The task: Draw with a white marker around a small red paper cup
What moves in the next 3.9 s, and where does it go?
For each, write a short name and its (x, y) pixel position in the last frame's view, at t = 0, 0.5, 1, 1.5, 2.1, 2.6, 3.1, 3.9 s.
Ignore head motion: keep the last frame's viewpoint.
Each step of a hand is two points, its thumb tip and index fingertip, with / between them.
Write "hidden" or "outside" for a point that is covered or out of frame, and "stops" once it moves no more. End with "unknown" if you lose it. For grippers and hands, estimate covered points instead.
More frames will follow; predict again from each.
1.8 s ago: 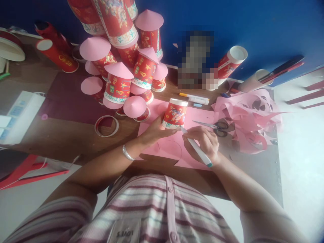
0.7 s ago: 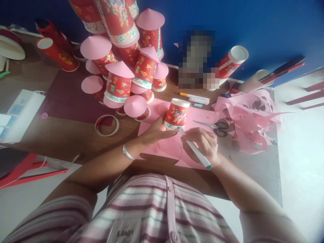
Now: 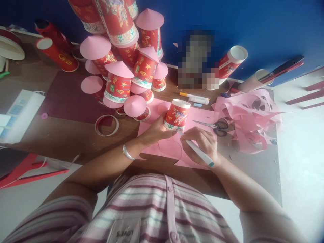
white marker with green end: (197, 150) (202, 142) (193, 152) (195, 152) (192, 151) (194, 151) (195, 153) (192, 152)
left hand: (181, 131)/(178, 116) (181, 131)/(179, 117) (177, 120)/(176, 115) stops

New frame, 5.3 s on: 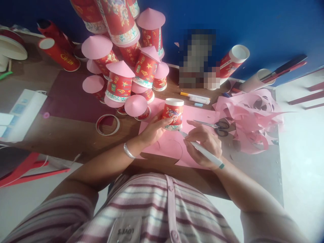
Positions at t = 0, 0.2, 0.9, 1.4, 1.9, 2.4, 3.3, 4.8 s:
white marker with green end: (202, 150) (201, 151) (194, 155) (198, 151) (197, 152) (197, 152) (196, 151) (195, 153)
right hand: (186, 140)/(185, 142) (185, 141)/(184, 144) (179, 145)/(179, 150) (182, 140)/(183, 144) (182, 139)/(182, 142) (182, 139)/(182, 142) (182, 138)/(181, 141) (181, 140)/(180, 144)

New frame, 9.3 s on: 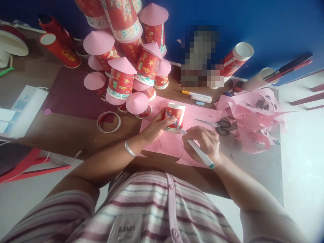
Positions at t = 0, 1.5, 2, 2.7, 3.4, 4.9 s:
right hand: (186, 136)/(185, 141) (183, 137)/(182, 143) (183, 138)/(182, 142) (184, 138)/(183, 143) stops

